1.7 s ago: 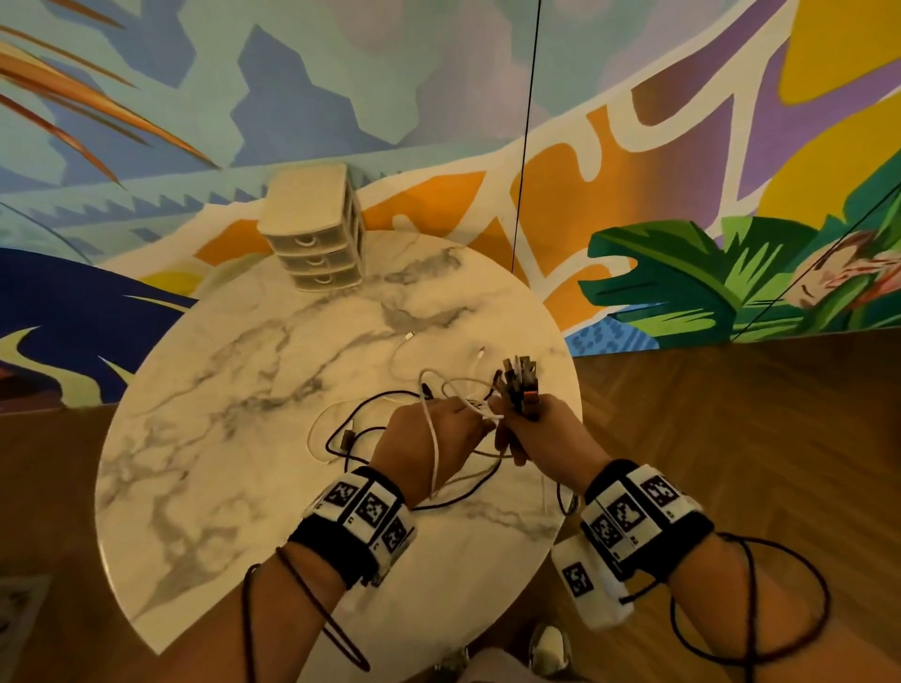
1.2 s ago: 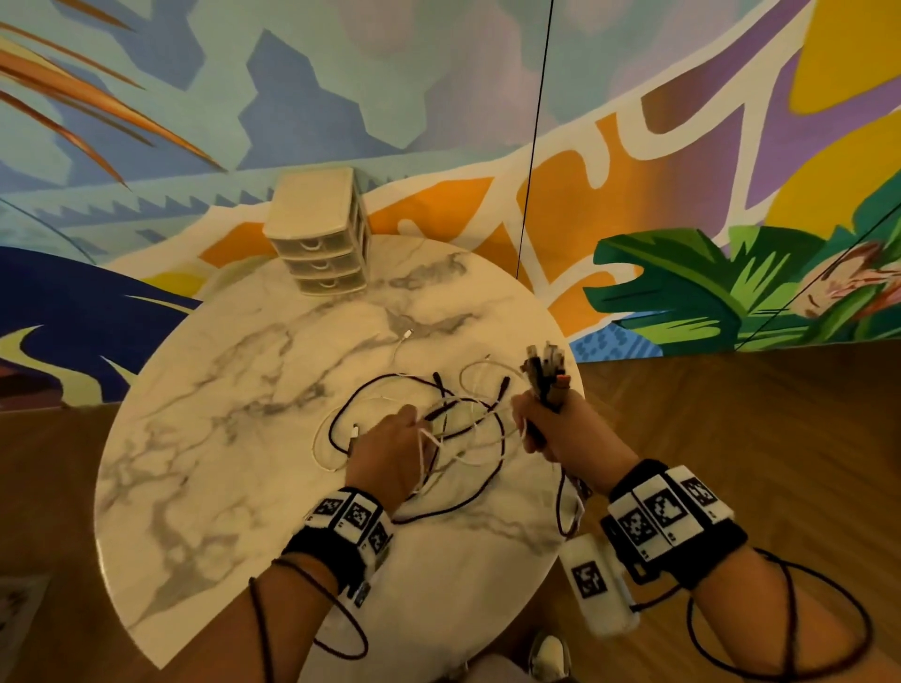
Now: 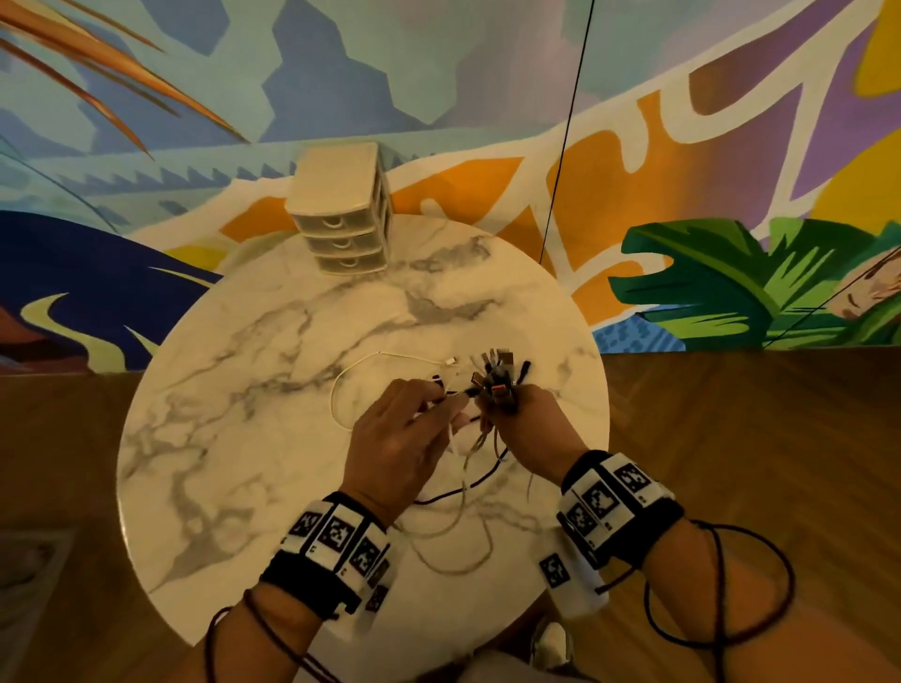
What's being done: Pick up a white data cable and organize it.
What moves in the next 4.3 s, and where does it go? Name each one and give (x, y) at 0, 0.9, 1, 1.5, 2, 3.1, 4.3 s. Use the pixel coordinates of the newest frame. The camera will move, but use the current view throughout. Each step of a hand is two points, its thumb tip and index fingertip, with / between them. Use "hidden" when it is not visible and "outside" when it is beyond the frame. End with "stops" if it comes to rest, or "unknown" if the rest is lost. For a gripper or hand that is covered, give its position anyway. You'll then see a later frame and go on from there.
bundle of data cables: (500, 386) (517, 396) (514, 398) (514, 414) (524, 419) (554, 423) (557, 421)
white data cable: (458, 472) (433, 454) (431, 452) (433, 477) (459, 475) (478, 456) (496, 464)
black data cable: (465, 472) (451, 453) (445, 454) (433, 458) stops
left hand: (462, 407)/(462, 393) (416, 421)/(417, 415) (414, 416)/(415, 412) (422, 468)/(426, 467) (404, 444)/(421, 443) (459, 444)/(459, 447) (396, 436)/(383, 435)
right hand: (482, 393)/(487, 427) (494, 405)/(497, 419) (492, 409)/(493, 426) (482, 421)/(482, 459) (490, 423)/(489, 452) (531, 425)/(525, 451) (532, 423)/(526, 438)

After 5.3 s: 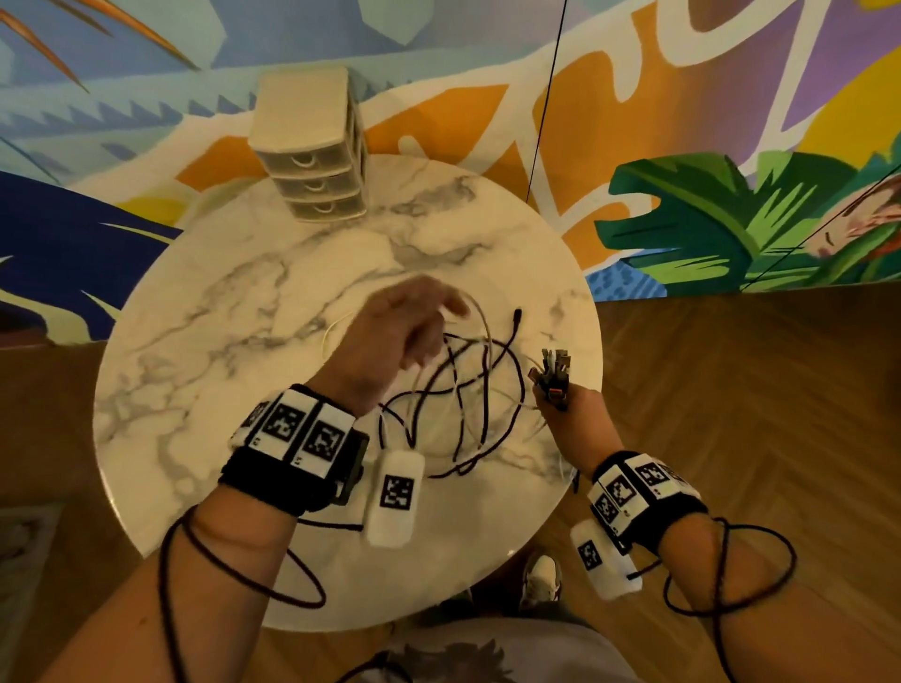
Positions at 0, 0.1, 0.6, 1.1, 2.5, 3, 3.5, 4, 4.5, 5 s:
bundle of data cables: (555, 383) (553, 384) (560, 388) (554, 393) (596, 418) (675, 415) (652, 414) (679, 423) (725, 370) (841, 364)
white data cable: (483, 359) (455, 315) (428, 293) (462, 401) (401, 359) (511, 372) (539, 373) (527, 384) (600, 370) (702, 327)
left hand: (437, 283)/(461, 313) (381, 239)/(417, 257) (330, 214)/(360, 228) (374, 337)/(371, 303) (240, 225)/(242, 248) (311, 322)/(299, 332) (465, 351)/(456, 361) (358, 285)/(367, 295) (500, 370)/(491, 379) (470, 271)/(458, 282)
right hand: (539, 389)/(533, 387) (542, 393)/(538, 391) (556, 402)/(556, 414) (545, 408)/(546, 418) (584, 428)/(586, 451) (648, 408)/(641, 436) (625, 419)/(619, 440) (654, 425)/(653, 446) (687, 358)/(676, 385) (814, 326)/(769, 336)

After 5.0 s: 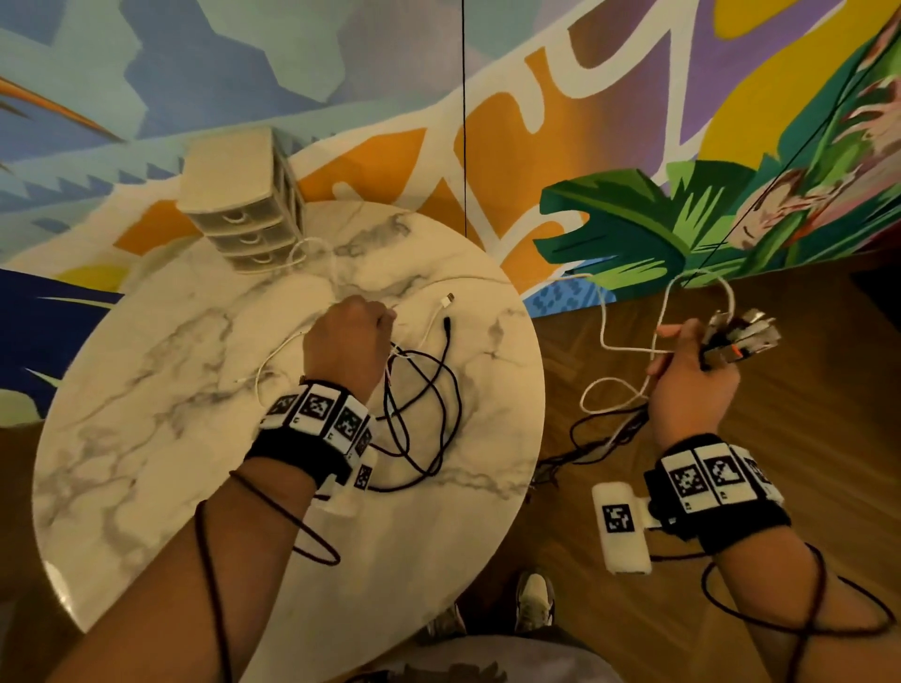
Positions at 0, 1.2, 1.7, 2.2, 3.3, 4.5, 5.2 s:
bundle of data cables: (721, 349) (660, 335) (684, 326) (722, 322) (768, 352) (758, 356) (706, 301)
white data cable: (602, 331) (540, 339) (592, 364) (600, 338) (616, 350) (654, 311) (591, 375)
left hand: (391, 305)/(384, 317) (419, 294)/(423, 254) (577, 372)/(571, 334) (520, 328)/(528, 313) (442, 288)/(438, 300) (470, 335)/(463, 358) (532, 176)/(504, 193)
right hand: (695, 318)/(661, 332) (623, 314)/(601, 339) (639, 311)/(622, 338) (676, 305)/(657, 331) (725, 338)/(712, 361) (731, 332)/(713, 349) (654, 290)/(648, 313)

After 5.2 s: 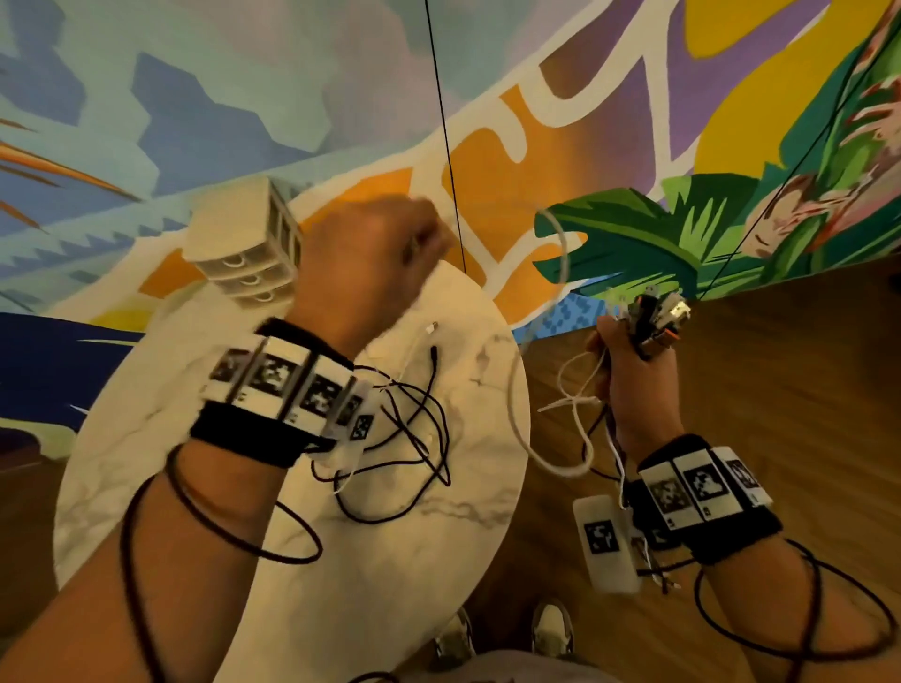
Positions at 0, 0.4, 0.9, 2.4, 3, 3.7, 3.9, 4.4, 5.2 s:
bundle of data cables: (652, 330) (590, 363) (626, 349) (690, 379) (804, 403) (765, 426) (766, 434) (810, 427) (844, 428)
white data cable: (532, 408) (534, 429) (531, 402) (572, 406) (641, 423) (684, 486) (678, 481) (697, 516) (732, 507)
left hand: (450, 226)/(430, 241) (509, 364)/(502, 366) (369, 336)/(358, 362) (465, 351)/(476, 367) (557, 423)/(541, 415) (702, 424)/(719, 404) (676, 449)/(678, 420) (659, 503)/(665, 488) (723, 504)/(728, 504)
right hand: (603, 320)/(595, 344) (539, 366)/(542, 403) (586, 349)/(593, 377) (646, 377)/(649, 406) (753, 395)/(757, 425) (720, 423)/(727, 455) (720, 430)/(725, 466) (763, 414)/(761, 451) (793, 412)/(776, 447)

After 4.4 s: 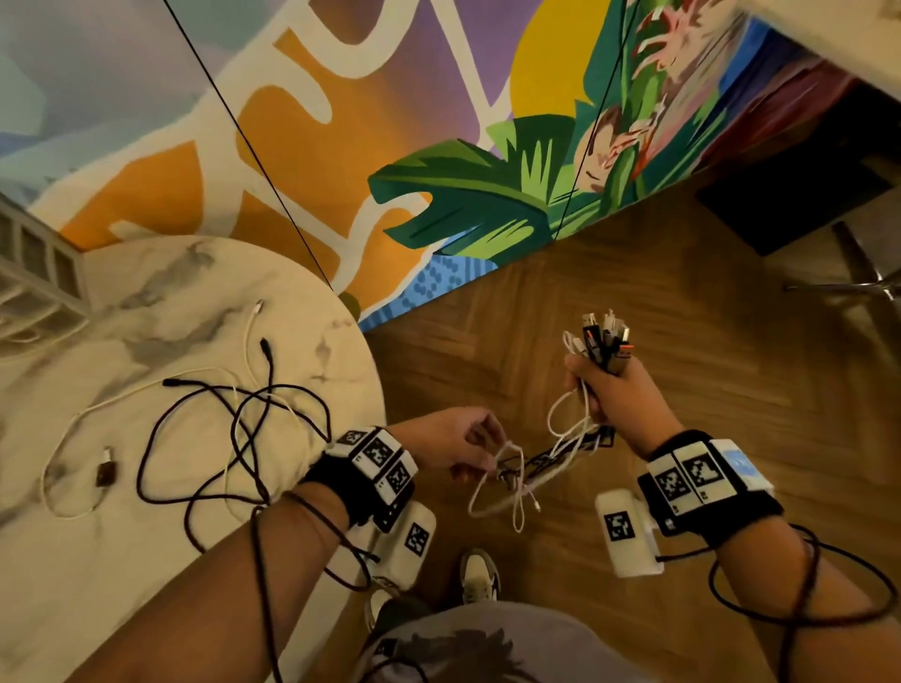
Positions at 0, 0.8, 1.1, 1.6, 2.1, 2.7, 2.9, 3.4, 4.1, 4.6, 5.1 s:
bundle of data cables: (602, 356) (624, 352) (646, 355) (683, 346) (672, 325) (552, 271) (525, 248) (505, 236) (549, 326) (519, 272) (453, 258)
white data cable: (528, 465) (555, 447) (499, 402) (464, 427) (550, 433) (502, 396) (483, 372) (508, 408) (497, 442) (492, 405) (531, 387)
left hand: (496, 461)/(503, 443) (551, 444)/(558, 442) (464, 363)/(472, 366) (432, 361)/(437, 374) (573, 401)/(578, 355) (563, 307)/(559, 336) (549, 278)/(511, 311) (503, 256)/(447, 283) (555, 342)/(517, 371) (544, 279)/(535, 296) (465, 256)/(453, 263)
right hand: (567, 353)/(567, 389) (586, 346)/(576, 384) (611, 342)/(588, 363) (640, 330)/(649, 377) (614, 315)/(639, 350) (534, 356)/(532, 298) (447, 415)/(448, 403) (530, 421)/(535, 436) (545, 365)/(550, 382) (479, 421)/(493, 429) (562, 428)/(587, 449)

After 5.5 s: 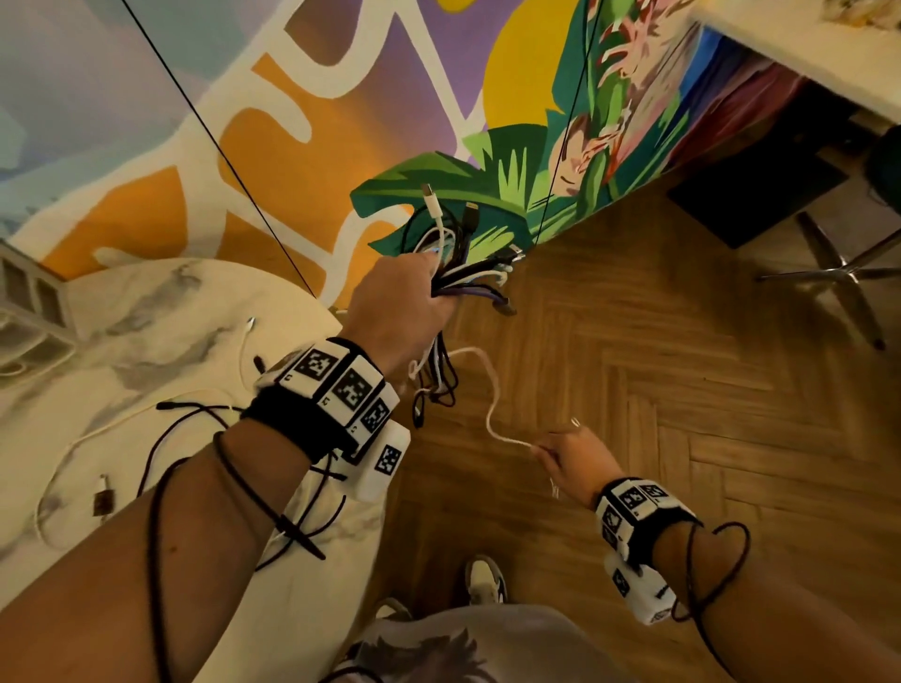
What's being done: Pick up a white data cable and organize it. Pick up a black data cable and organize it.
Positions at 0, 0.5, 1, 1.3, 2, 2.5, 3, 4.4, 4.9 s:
bundle of data cables: (450, 282) (457, 265) (486, 264) (508, 293) (446, 249) (533, 352) (506, 342) (448, 506) (466, 418)
white data cable: (491, 394) (553, 407) (562, 378) (530, 394) (504, 419) (486, 481) (469, 485) (447, 537) (438, 531)
left hand: (466, 285)/(449, 285) (472, 256)/(457, 242) (499, 271)/(498, 261) (514, 305)/(515, 287) (471, 235)/(452, 271) (529, 390)/(536, 359) (490, 418)/(484, 392) (523, 391)/(505, 399) (326, 415)/(315, 434)
right hand: (533, 446)/(537, 463) (566, 448)/(573, 450) (575, 457)/(582, 431) (531, 376)/(541, 323) (551, 463)/(562, 465) (471, 365)/(450, 357) (451, 345)/(480, 385) (439, 411)/(458, 414) (418, 414)/(423, 455)

